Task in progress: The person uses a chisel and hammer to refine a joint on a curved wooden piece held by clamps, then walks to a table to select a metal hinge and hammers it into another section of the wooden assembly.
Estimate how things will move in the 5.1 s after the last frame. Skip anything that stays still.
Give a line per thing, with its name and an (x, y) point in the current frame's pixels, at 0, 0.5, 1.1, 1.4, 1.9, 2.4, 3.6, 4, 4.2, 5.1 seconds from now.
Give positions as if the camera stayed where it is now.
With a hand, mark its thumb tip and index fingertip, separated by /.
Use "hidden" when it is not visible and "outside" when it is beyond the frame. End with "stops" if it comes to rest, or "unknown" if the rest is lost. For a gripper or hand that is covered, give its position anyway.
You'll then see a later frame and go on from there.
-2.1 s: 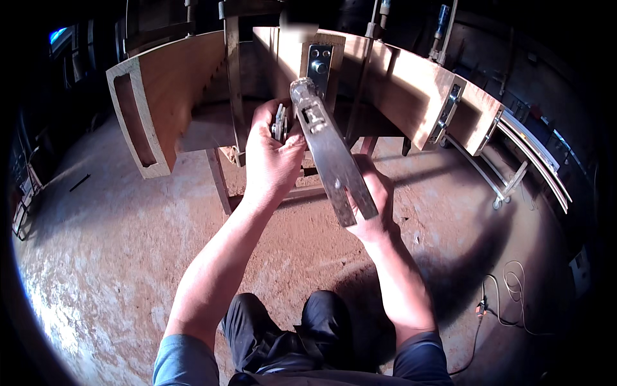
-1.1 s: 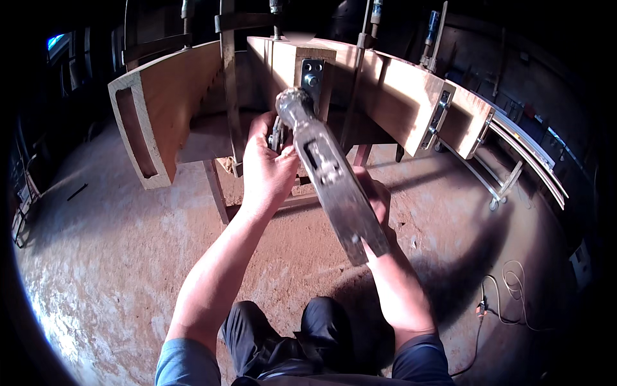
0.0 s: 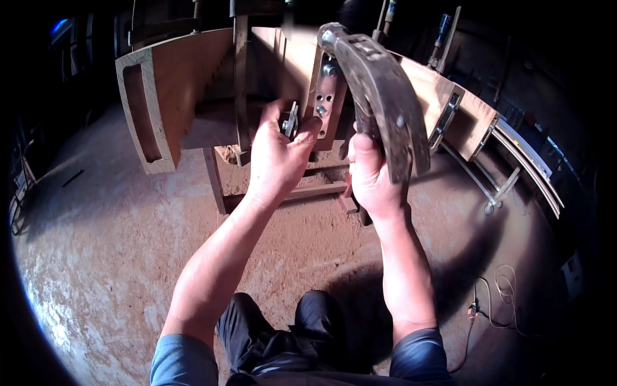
claw hammer: (376, 101) (365, 101) (377, 101) (375, 97) (386, 141) (358, 144) (334, 184) (331, 185) (356, 182) (345, 138)
bunch of slotted metal hinge plates: (291, 120) (292, 121) (295, 123) (295, 122) (294, 123) (290, 126) (304, 67) (304, 67) (300, 84) (296, 117)
left hand: (314, 121)/(296, 108) (317, 122)/(298, 108) (319, 130)/(295, 110) (321, 127)/(296, 108) (321, 130)/(296, 111) (315, 130)/(292, 111) (323, 90)/(297, 65) (326, 89)/(300, 66) (327, 99)/(311, 79) (317, 122)/(300, 93)
right hand: (358, 136)/(356, 119) (341, 129)/(348, 119) (349, 128)/(354, 120) (346, 123)/(352, 118) (352, 169)/(356, 159) (340, 175)/(347, 160) (322, 204)/(329, 192) (318, 207)/(326, 196) (345, 208)/(351, 200) (332, 168)/(339, 166)

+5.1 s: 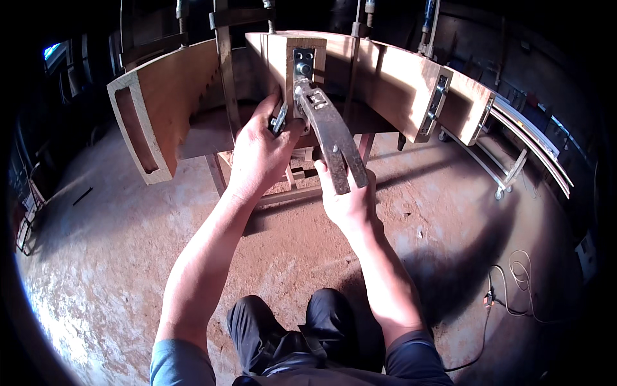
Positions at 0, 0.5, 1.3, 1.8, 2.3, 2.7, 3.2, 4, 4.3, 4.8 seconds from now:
claw hammer: (330, 133) (341, 98) (338, 141) (316, 168) (359, 164) (329, 148) (321, 94) (307, 170) (305, 180) (288, 264)
bunch of slotted metal hinge plates: (280, 118) (284, 130) (281, 132) (274, 141) (273, 130) (275, 129) (274, 129) (250, 193) (251, 267) (245, 304)
left hand: (299, 120)/(282, 94) (302, 127)/(282, 102) (300, 133)/(289, 104) (297, 154)/(282, 111) (301, 135)/(291, 115) (293, 131)/(292, 121) (295, 132)/(290, 121) (270, 195)/(265, 197) (254, 252)/(260, 254) (245, 291)/(246, 294)
right hand: (320, 164)/(327, 161) (324, 126)/(330, 119) (313, 166)/(321, 150) (307, 193)/(314, 187) (341, 191)/(343, 182) (323, 169)/(328, 162) (306, 121)/(317, 124) (303, 194)/(309, 190) (302, 203)/(310, 199) (294, 283)/(300, 279)

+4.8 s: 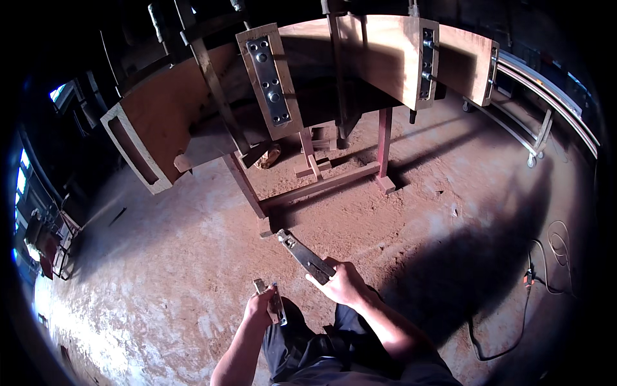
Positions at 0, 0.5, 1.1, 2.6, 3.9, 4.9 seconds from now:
claw hammer: (307, 257) (315, 270) (326, 287) (296, 251) outside hidden
bunch of slotted metal hinge plates: (272, 300) (239, 282) (178, 233) (261, 261) (463, 378) hidden
left hand: (271, 288)/(272, 290) (236, 273)/(236, 272) (173, 217)/(175, 212) (248, 238)/(262, 238) (486, 373)/(470, 349) unknown
right hand: (313, 275)/(319, 271) (317, 291)/(324, 288) (326, 306)/(342, 311) (285, 278)/(284, 271) outside unknown

